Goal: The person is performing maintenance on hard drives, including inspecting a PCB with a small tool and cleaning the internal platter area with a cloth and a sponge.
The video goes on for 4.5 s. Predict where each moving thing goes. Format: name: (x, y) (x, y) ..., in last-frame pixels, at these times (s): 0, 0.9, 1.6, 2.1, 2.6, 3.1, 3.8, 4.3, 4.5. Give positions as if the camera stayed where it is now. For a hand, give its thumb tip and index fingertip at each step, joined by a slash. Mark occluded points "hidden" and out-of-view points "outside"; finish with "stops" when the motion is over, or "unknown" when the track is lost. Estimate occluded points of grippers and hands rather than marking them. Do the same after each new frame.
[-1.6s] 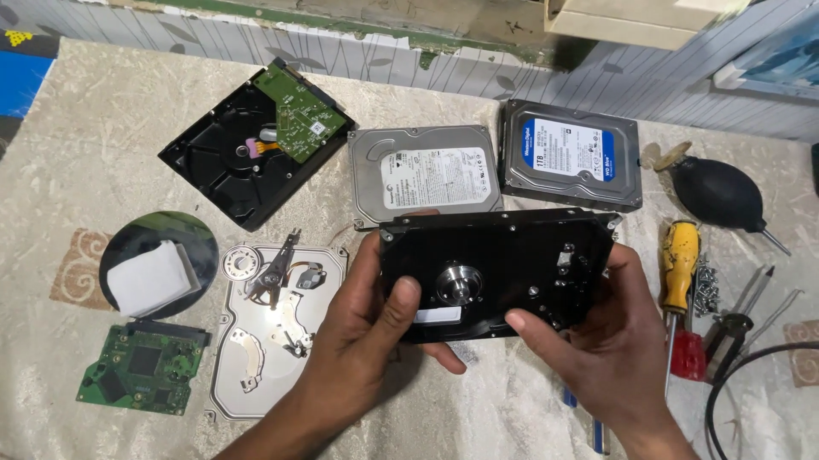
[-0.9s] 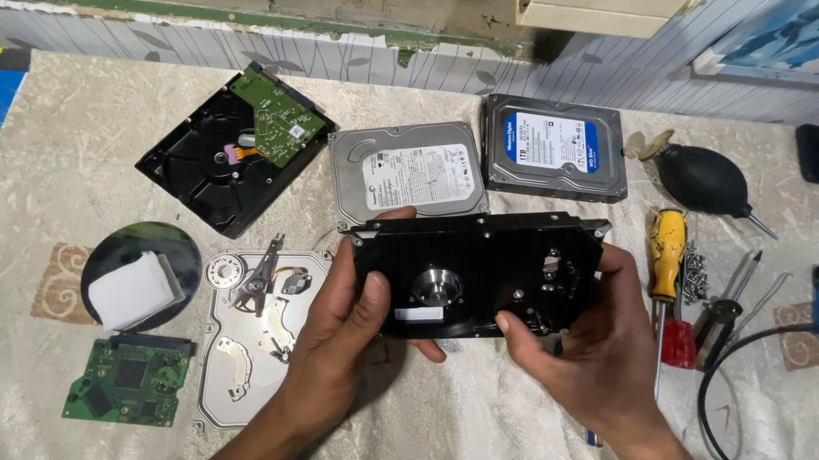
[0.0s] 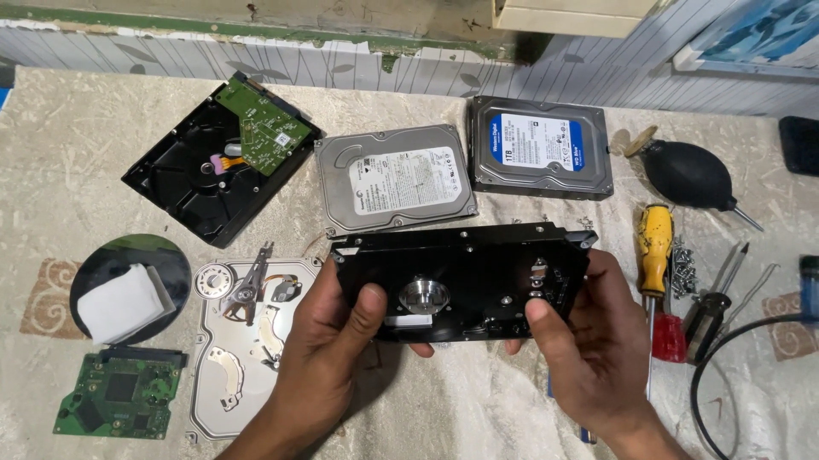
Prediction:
open black hard drive casing with silver spindle: (461, 284) (454, 297) (452, 293) (458, 286) (460, 284) (478, 265) (488, 260) (486, 261) (481, 261)
left hand: (378, 291)/(402, 262) (379, 280)/(407, 252) (380, 285)/(401, 237) (381, 291)/(402, 248) (383, 293)/(403, 250) (360, 276)/(411, 249) (377, 383)/(420, 238) (406, 327)/(412, 236) (411, 322)/(411, 239)
right hand: (534, 301)/(546, 277) (531, 324)/(522, 268) (530, 320)/(513, 266) (531, 302)/(531, 257) (534, 299)/(535, 267) (541, 290)/(545, 241) (549, 270)/(540, 216) (553, 280)/(552, 238) (553, 291)/(553, 227)

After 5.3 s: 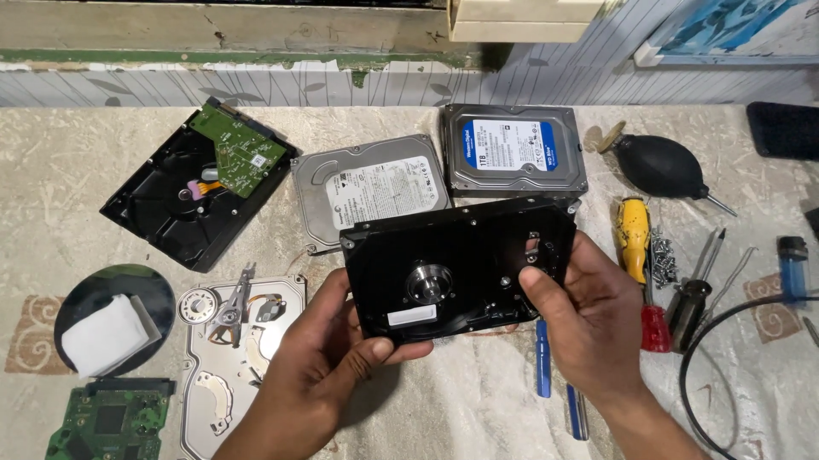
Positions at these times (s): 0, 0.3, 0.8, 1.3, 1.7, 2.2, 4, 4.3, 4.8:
open black hard drive casing with silver spindle: (458, 271) (457, 271) (472, 281) (456, 269) (466, 281) (436, 288) (460, 315) (443, 322) (432, 313)
white cleaning cloth: (109, 336) (109, 336) (109, 336) (109, 336) (109, 336) (109, 336) (109, 336) (95, 322) (71, 298)
left hand: (392, 336)/(394, 262) (393, 334)/(393, 264) (404, 344)/(405, 272) (392, 332)/(389, 259) (416, 348)/(403, 268) (389, 315)/(365, 263) (393, 326)/(373, 264) (403, 349)/(394, 271) (419, 337)/(390, 261)
right hand: (524, 269)/(519, 239) (523, 279)/(521, 232) (531, 261)/(535, 291) (488, 322)/(496, 231) (471, 299)/(500, 263) (472, 305)/(490, 274) (238, 330)/(214, 277) (100, 354)/(76, 350) (108, 326)/(116, 335)

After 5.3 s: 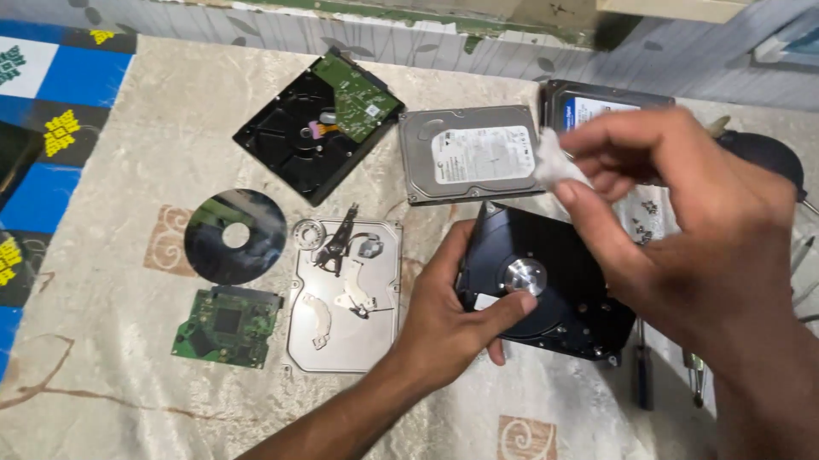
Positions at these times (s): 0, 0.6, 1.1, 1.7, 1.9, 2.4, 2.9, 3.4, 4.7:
white cleaning cloth: (555, 162) (542, 262) (548, 265) (527, 283) (549, 269) (530, 284) (541, 288) (572, 270) (525, 290)
left hand: (535, 294)/(510, 236) (529, 287)/(501, 227) (535, 294)/(512, 238) (537, 301)/(519, 242) (534, 298)/(513, 239) (527, 308)/(516, 243) (527, 302)/(512, 237) (557, 316)/(525, 242) (545, 307)/(531, 250)
right hand: (564, 176)/(580, 141) (570, 267)/(550, 265) (596, 272)/(552, 268) (546, 287)/(530, 281) (573, 275)/(561, 268) (558, 287)/(539, 282) (558, 293)/(549, 289) (598, 278)/(586, 268) (578, 315)/(528, 294)

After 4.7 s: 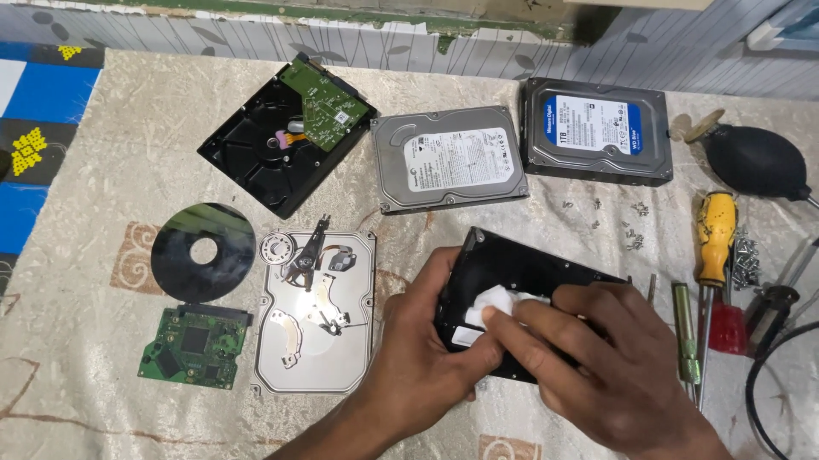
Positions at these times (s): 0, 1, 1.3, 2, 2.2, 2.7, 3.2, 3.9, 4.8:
open black hard drive casing with silver spindle: (527, 299) (524, 296) (520, 295) (526, 295) (522, 292) (549, 303) (534, 296) (542, 307) (528, 293)
white cleaning cloth: (491, 307) (518, 296) (528, 293) (503, 297) (518, 318) (514, 316) (528, 315) (530, 302) (486, 337)
left hand: (510, 325)/(497, 263) (504, 319)/(482, 256) (499, 317)/(478, 258) (507, 318)/(483, 260) (505, 317)/(478, 255) (479, 290)/(506, 281) (446, 262)/(484, 261) (462, 274)/(499, 271) (440, 269)/(467, 261)
right hand: (545, 334)/(494, 311) (525, 311)/(526, 296) (556, 323)/(542, 288) (523, 312)/(515, 286) (549, 316)/(524, 315) (512, 318)/(496, 305) (591, 302)/(528, 305) (549, 309)/(538, 303) (496, 337)/(486, 325)

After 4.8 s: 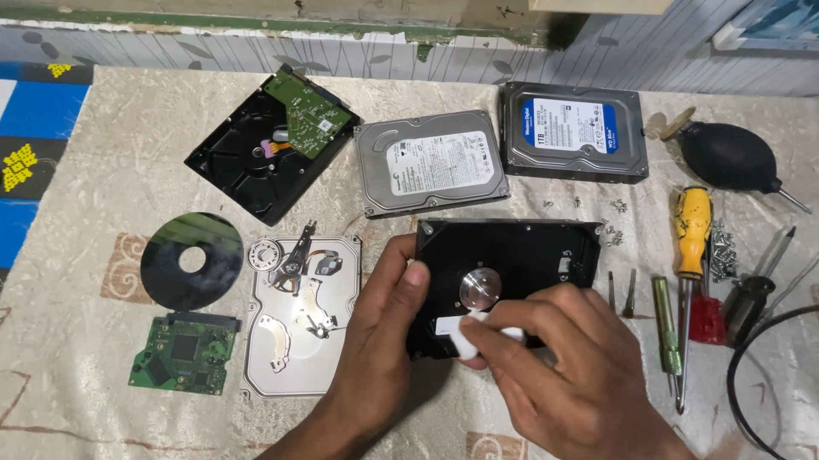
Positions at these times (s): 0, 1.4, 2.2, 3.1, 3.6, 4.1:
open black hard drive casing with silver spindle: (507, 287) (498, 283) (442, 231) (423, 276) (500, 283) (496, 284)
white cleaning cloth: (468, 332) (496, 315) (531, 295) (453, 319) stops
yellow sponge: hidden hidden hidden outside outside (810, 301)
left hand: (420, 267)/(449, 259) (412, 265)/(445, 246) (338, 233)/(370, 216) (351, 249)/(356, 221) (432, 262)/(443, 248) (425, 266)/(444, 257)
right hand: (477, 332)/(466, 320) (499, 317)/(506, 310) (534, 300)/(539, 284) (815, 327)/outside outside (677, 376)/(679, 255)

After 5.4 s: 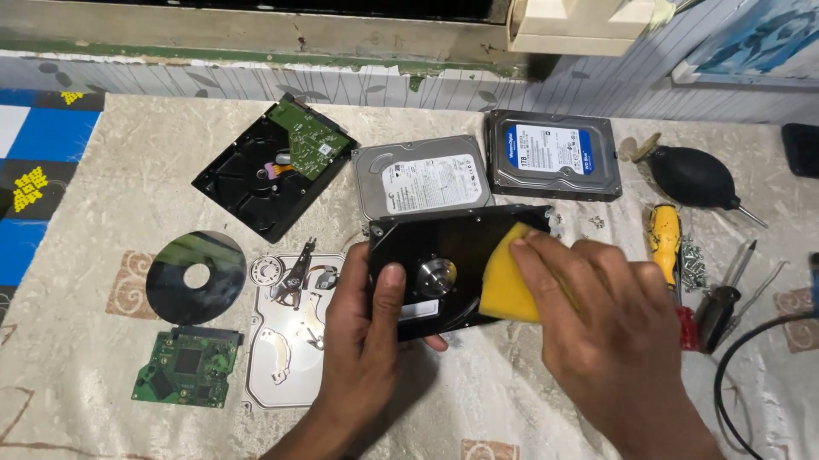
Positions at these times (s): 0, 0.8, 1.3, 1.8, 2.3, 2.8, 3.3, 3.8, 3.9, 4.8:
open black hard drive casing with silver spindle: (458, 271) (446, 267) (444, 261) (462, 267) (451, 258) (465, 256) (487, 278) (508, 293) (512, 294) (483, 281)
yellow sponge: (514, 279) (505, 314) (530, 308) (571, 297) (555, 327) (492, 339) (467, 387) (466, 376) stops
left hand: (397, 271)/(417, 262) (383, 264)/(399, 255) (382, 265)/(396, 258) (397, 283)/(412, 268) (392, 278)/(408, 260) (396, 280)/(415, 261) (412, 271)/(400, 239) (415, 282)/(436, 248) (424, 286)/(445, 249) (394, 266)/(425, 227)
right hand: (555, 291)/(521, 247) (552, 337)/(520, 272) (540, 335)/(529, 272) (557, 315)/(549, 286) (546, 324)/(543, 296) (502, 348)/(494, 303) (517, 404)/(451, 342) (509, 409)/(443, 333) (497, 413)/(447, 344) (465, 430)/(441, 351)

